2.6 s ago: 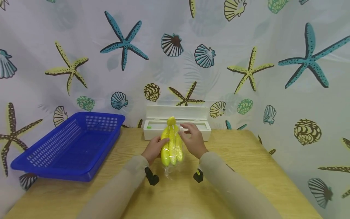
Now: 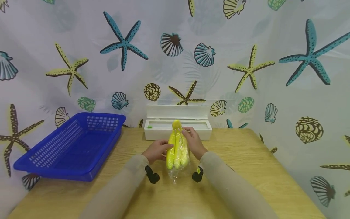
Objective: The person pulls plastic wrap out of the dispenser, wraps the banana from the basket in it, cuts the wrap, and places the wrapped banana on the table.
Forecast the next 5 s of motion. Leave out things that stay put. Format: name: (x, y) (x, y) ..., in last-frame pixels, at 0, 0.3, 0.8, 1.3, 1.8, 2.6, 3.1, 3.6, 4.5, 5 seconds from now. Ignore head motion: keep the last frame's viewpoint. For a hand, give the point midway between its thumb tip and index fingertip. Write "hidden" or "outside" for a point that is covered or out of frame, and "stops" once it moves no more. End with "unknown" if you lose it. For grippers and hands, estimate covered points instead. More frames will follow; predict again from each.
yellow banana bunch in plastic wrap: (178, 148) (170, 140) (163, 131) (164, 132) (169, 138) (171, 139) (169, 140) (169, 139) (173, 142) (172, 141)
left hand: (174, 143) (167, 136) (159, 129) (161, 129) (166, 134) (158, 123) (158, 125) (166, 136) (169, 136) (169, 134)
right hand: (182, 128) (184, 129) (177, 137) (175, 135) (174, 135) (176, 138) (176, 136) (179, 133) stops

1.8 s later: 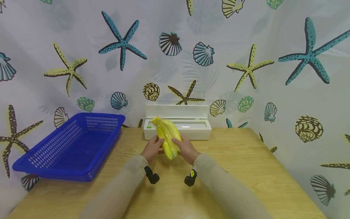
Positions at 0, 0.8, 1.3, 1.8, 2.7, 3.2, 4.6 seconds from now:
yellow banana bunch in plastic wrap: (168, 138) (171, 139) (168, 140) (168, 139) (172, 141) (171, 141) (160, 126)
left hand: (166, 134) (157, 123) (157, 125) (165, 136) (169, 136) (168, 134) (156, 123)
right hand: (173, 135) (176, 138) (175, 135) (178, 133) (178, 132) (178, 134) (178, 126)

